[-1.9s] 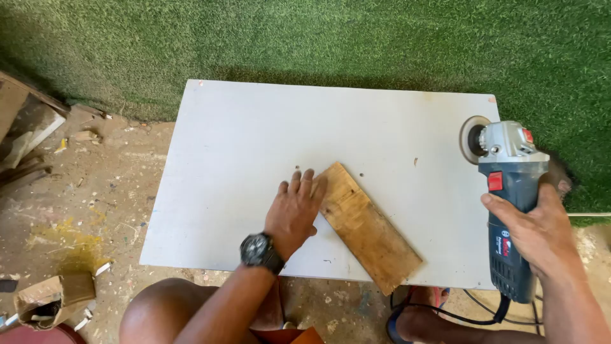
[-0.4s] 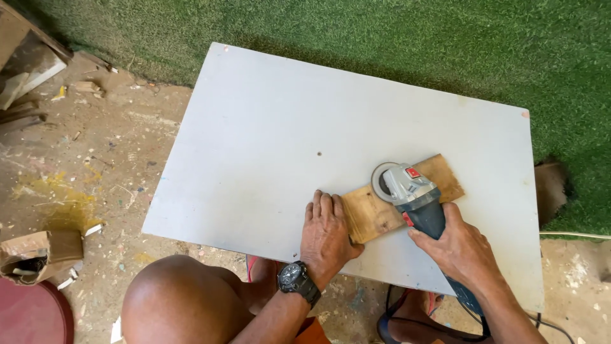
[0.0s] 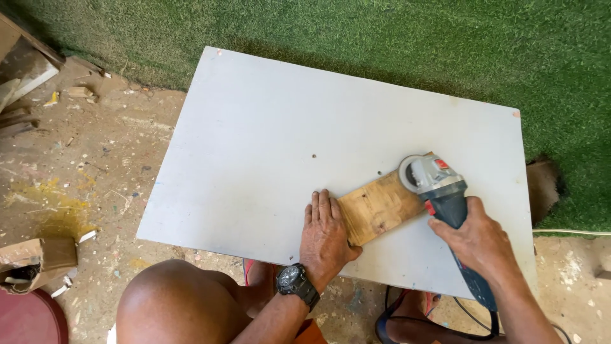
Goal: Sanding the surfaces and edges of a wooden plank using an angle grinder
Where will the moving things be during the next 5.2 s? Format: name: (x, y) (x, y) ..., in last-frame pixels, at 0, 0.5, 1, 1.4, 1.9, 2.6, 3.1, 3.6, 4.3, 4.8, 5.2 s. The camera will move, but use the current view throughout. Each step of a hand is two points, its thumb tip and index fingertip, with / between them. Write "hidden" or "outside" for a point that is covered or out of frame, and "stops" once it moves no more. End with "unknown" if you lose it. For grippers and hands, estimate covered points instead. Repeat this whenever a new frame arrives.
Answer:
blue corded angle grinder: (451, 211) (449, 205) (448, 204) (429, 213) (431, 215) (436, 215) (448, 214) (462, 204) (457, 201) (453, 199) (438, 205)
right hand: (432, 222)/(459, 211) (431, 215)/(460, 208) (429, 214)/(454, 201) (413, 225)/(438, 210) (413, 230)/(440, 211) (417, 227)/(448, 218) (427, 225)/(455, 211) (443, 211)/(471, 202) (436, 209)/(466, 199) (434, 210)/(459, 194) (420, 220)/(449, 192)

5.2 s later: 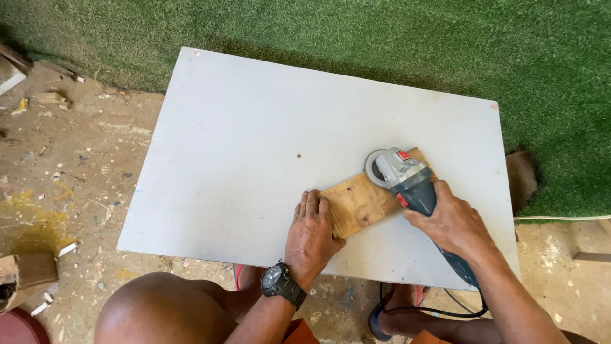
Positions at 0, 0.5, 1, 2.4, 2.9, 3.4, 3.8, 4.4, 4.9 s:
blue corded angle grinder: (422, 199) (454, 192) (430, 201) (461, 185) (447, 188) (455, 187) (432, 199) (445, 193) (438, 190)
right hand: (405, 214)/(432, 185) (434, 199)/(464, 186) (412, 213)/(438, 199) (442, 192)/(472, 181) (428, 201)/(459, 183) (438, 201)/(467, 187) (414, 215)/(440, 193) (427, 208)/(452, 191) (420, 206)/(442, 189)

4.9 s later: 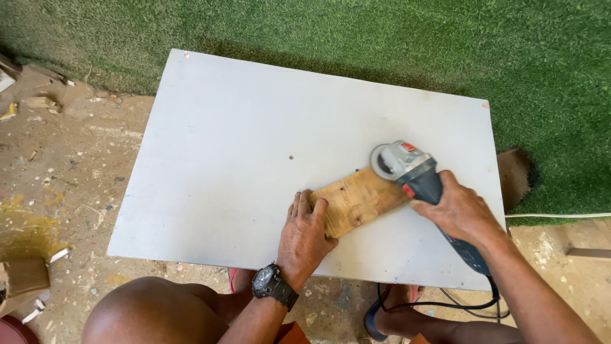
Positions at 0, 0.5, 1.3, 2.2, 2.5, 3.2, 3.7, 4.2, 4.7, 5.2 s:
blue corded angle grinder: (429, 189) (450, 185) (444, 207) (450, 218) (438, 223) (434, 231) (456, 229) (447, 233) (440, 237) (475, 219)
right hand: (411, 205)/(433, 188) (433, 196)/(460, 181) (425, 222)/(453, 202) (431, 230)/(461, 210) (420, 238)/(446, 214) (420, 248)/(446, 222) (437, 244)/(466, 222) (430, 248)/(457, 222) (423, 252)/(448, 229) (455, 227)/(485, 214)

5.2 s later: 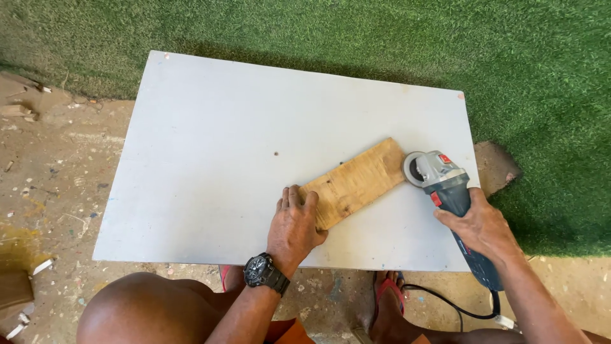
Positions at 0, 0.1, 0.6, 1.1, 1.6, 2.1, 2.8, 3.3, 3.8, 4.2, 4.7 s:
blue corded angle grinder: (454, 204) (451, 205) (456, 201) (438, 203) (430, 199) (443, 198) (443, 179) (436, 178) (436, 179) (425, 180) (435, 175)
left hand: (321, 232)/(311, 200) (322, 232)/(312, 198) (322, 232)/(311, 199) (321, 232)/(310, 195) (322, 233)/(303, 185) stops
right hand: (436, 212)/(463, 199) (434, 218)/(457, 199) (439, 212)/(465, 197) (420, 215)/(446, 198) (415, 210)/(437, 193) (426, 209)/(452, 197) (425, 188)/(452, 179) (417, 189)/(444, 179) (418, 189)/(446, 180) (407, 191)/(430, 177) (418, 184)/(444, 177)

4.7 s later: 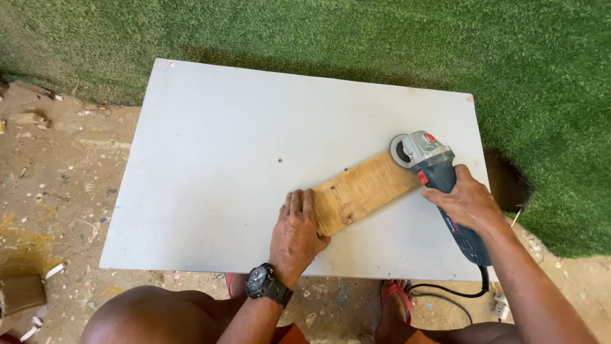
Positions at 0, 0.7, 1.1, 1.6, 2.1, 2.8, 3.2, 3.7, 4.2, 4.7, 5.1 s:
wooden plank: (361, 190) (362, 191) (361, 189) (359, 189) (359, 190) (360, 191) (361, 192) (362, 186) (345, 178) (358, 174) (359, 176)
blue corded angle grinder: (441, 182) (464, 180) (432, 189) (428, 187) (404, 197) (400, 200) (463, 190) (530, 208) (528, 213) (491, 222) (441, 233)
left hand: (327, 240)/(308, 189) (326, 238)/(308, 190) (325, 238)/(310, 189) (325, 240)/(317, 195) (324, 239)/(315, 203) (325, 240)/(315, 205) (324, 240)/(316, 206) (319, 211)/(316, 211) (312, 208)/(313, 199) (310, 201)/(306, 186) (325, 206)/(320, 186)
right hand: (423, 191)/(451, 184) (443, 187)/(470, 177) (415, 202)/(443, 191) (413, 201)/(437, 185) (392, 212)/(412, 195) (388, 212)/(407, 193) (443, 198)/(469, 188) (513, 201)/(525, 196) (513, 207)/(520, 200) (473, 229)/(481, 199) (423, 241)/(430, 220)

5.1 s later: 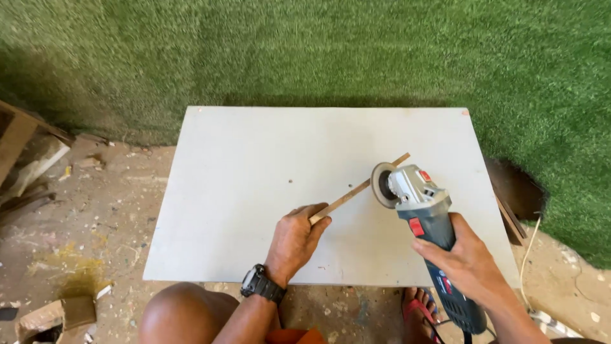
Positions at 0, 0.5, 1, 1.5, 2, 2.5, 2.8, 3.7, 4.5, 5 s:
blue corded angle grinder: (433, 235) (432, 237) (441, 231) (417, 254) (417, 257) (428, 243) (416, 259) (424, 251) (411, 257) (410, 259)
right hand: (416, 243)/(424, 225) (412, 249)/(433, 231) (423, 240)/(446, 230) (398, 269)/(418, 248) (398, 274)/(417, 249) (410, 256)/(436, 239) (396, 276)/(417, 246) (405, 265)/(429, 246) (397, 275)/(418, 247) (392, 275)/(411, 247)

